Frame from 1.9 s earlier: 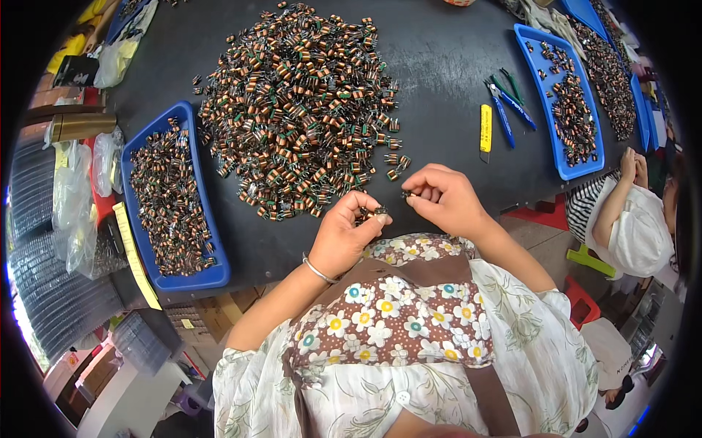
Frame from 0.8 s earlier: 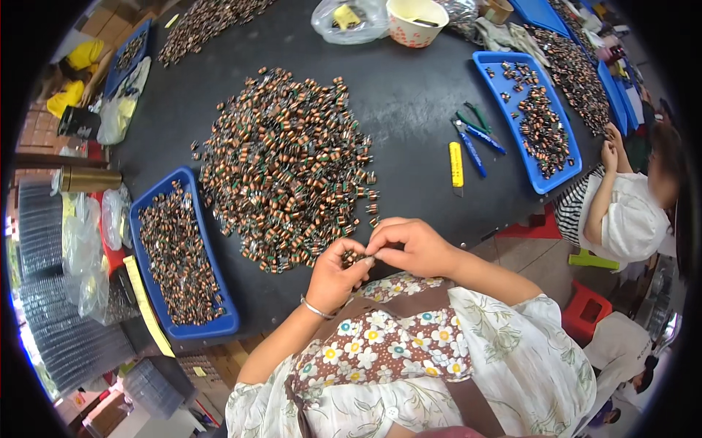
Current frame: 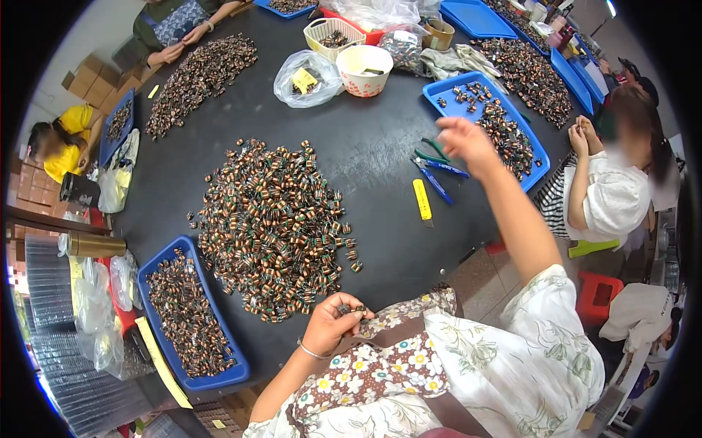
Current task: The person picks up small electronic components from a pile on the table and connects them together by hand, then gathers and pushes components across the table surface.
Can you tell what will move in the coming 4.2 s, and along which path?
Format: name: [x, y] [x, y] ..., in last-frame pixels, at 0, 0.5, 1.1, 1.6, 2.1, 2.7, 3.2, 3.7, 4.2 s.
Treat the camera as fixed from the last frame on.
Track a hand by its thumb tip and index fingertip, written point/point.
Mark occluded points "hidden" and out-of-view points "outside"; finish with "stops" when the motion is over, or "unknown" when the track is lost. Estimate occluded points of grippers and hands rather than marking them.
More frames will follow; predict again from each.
bunch of small copper coil components: [351, 311] [351, 309] [346, 310] [342, 308] [346, 309] [347, 312] [337, 327] [339, 325] [339, 307]
left hand: [360, 313]/[360, 307] [361, 312]/[362, 305] [357, 311]/[354, 305] [355, 310]/[352, 304] [360, 311]/[359, 305] [359, 313]/[360, 310] [344, 307]/[350, 308] [343, 305]/[347, 303] [349, 306]/[351, 299]
right hand: [443, 133]/[438, 124] [448, 112]/[443, 102] [335, 190]/[331, 187] [312, 158]/[292, 153] [335, 185]/[333, 174] [347, 225]/[348, 210] [346, 275]/[349, 259] [349, 317]/[348, 302] [366, 249]/[358, 242]

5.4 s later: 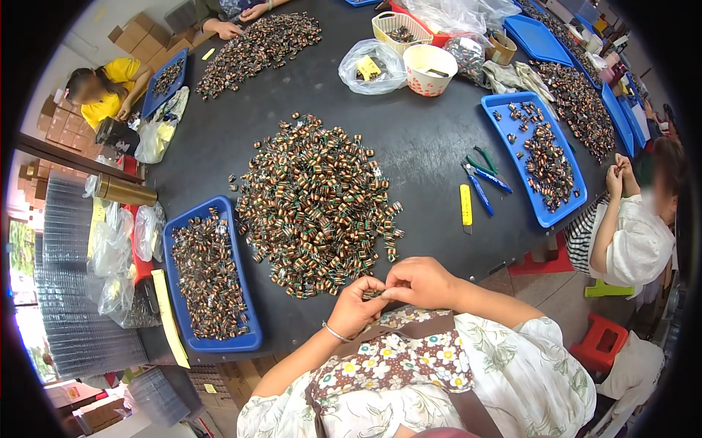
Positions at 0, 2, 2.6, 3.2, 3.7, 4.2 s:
bunch of small copper coil components: [372, 296] [372, 293] [364, 316] [364, 315] [365, 296] [362, 290]
left hand: [389, 296]/[386, 289] [382, 295]/[378, 289] [371, 291]/[373, 303] [378, 292]/[386, 293] [378, 295]/[378, 290] [373, 289]/[373, 284]
right hand: [388, 296]/[395, 287] [402, 269]/[396, 257] [393, 281]/[391, 271] [397, 273]/[399, 262] [385, 267]/[383, 252] [391, 277]/[382, 272]

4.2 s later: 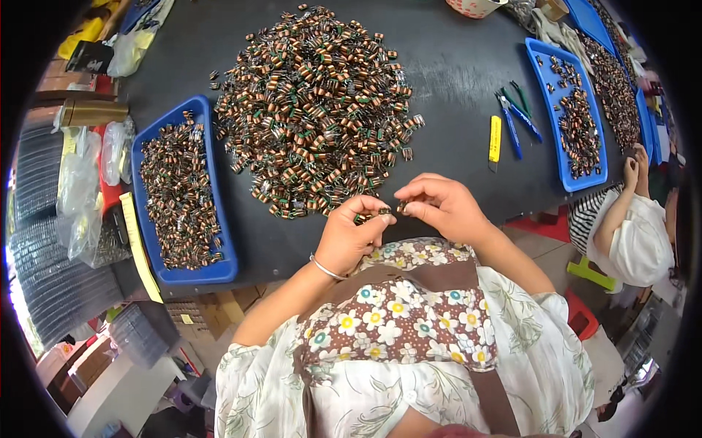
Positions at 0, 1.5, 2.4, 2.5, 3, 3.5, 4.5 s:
bunch of small copper coil components: [371, 216] [374, 213] [379, 242] [377, 240] [166, 218] hidden hidden
left hand: [385, 217]/[385, 210] [383, 215]/[381, 207] [388, 215]/[403, 217] [390, 221]/[401, 222] [144, 203]/[156, 185] [372, 220]/[376, 193] [388, 216]/[386, 209]
right hand: [411, 205]/[400, 196] [403, 165]/[400, 156] [411, 176]/[407, 172] [426, 135]/[420, 125] [433, 178]/[430, 164] [408, 210]/[405, 186] [406, 200]/[408, 194]

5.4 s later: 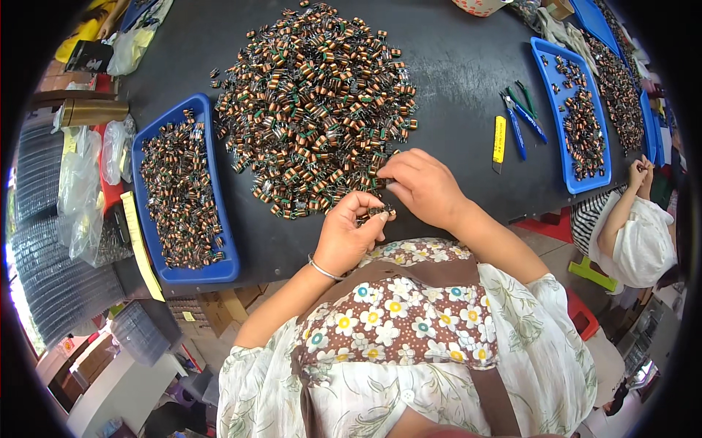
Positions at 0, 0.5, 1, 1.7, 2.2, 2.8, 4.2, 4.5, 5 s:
bunch of small copper coil components: [375, 214] [377, 214] [372, 213] [368, 215] [371, 218] [376, 211] [379, 248] stops
left hand: [382, 214]/[380, 206] [391, 217]/[386, 208] [389, 218]/[382, 211] [383, 220]/[378, 210] [388, 221]/[382, 212] [392, 214]/[384, 206] [389, 215]/[402, 238] [388, 217]/[402, 237] [396, 230]/[407, 229]
right hand: [392, 186]/[389, 175] [401, 207]/[398, 202] [406, 192]/[404, 181] [404, 199]/[396, 188] [390, 174]/[382, 166] [404, 211]/[399, 200] [413, 132]/[401, 116] [405, 146]/[388, 119] [448, 151]/[442, 141]

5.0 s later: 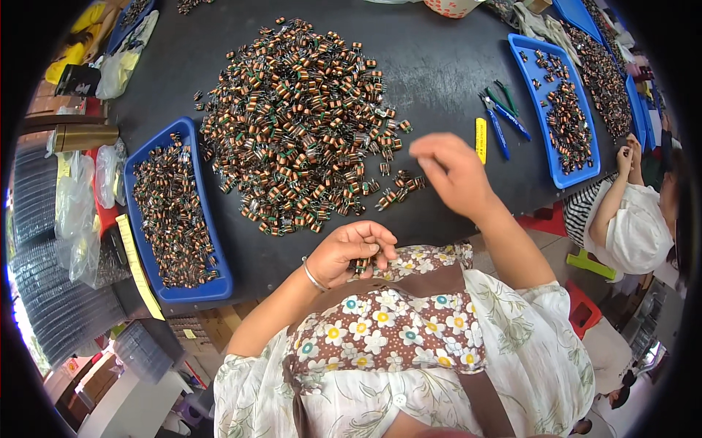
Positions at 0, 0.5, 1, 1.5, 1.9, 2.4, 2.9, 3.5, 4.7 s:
bunch of small copper coil components: [363, 261] [363, 258] [375, 228] [378, 231] [377, 227] [376, 229] [374, 231] [372, 244] hidden
left hand: [378, 242]/[390, 240] [382, 233]/[391, 226] [388, 231]/[387, 223] [394, 234]/[391, 226] [389, 231]/[387, 224] [390, 232]/[387, 224] [386, 234]/[383, 227] [382, 236]/[384, 229] [341, 243]/[340, 205]
right hand: [426, 161]/[419, 151] [417, 176]/[421, 166] [426, 191]/[423, 182] [406, 233]/[399, 223] [425, 173]/[422, 160] [405, 228]/[395, 220] [413, 223]/[411, 210] [403, 216]/[397, 206] [409, 218]/[400, 207]

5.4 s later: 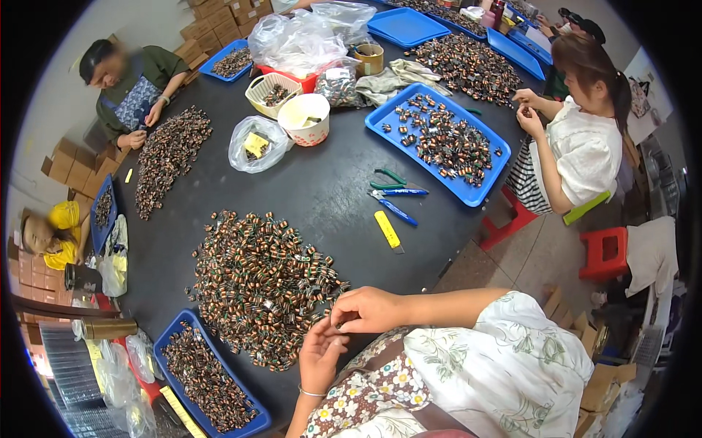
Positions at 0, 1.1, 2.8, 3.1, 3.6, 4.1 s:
left hand: [338, 341]/[332, 321] [347, 348]/[345, 340] [343, 340]/[340, 335] stops
right hand: [346, 330]/[341, 324] [354, 320]/[332, 297] [352, 285]/[344, 281] [349, 330]/[342, 328] [349, 292]/[341, 288] [345, 297]/[342, 291]

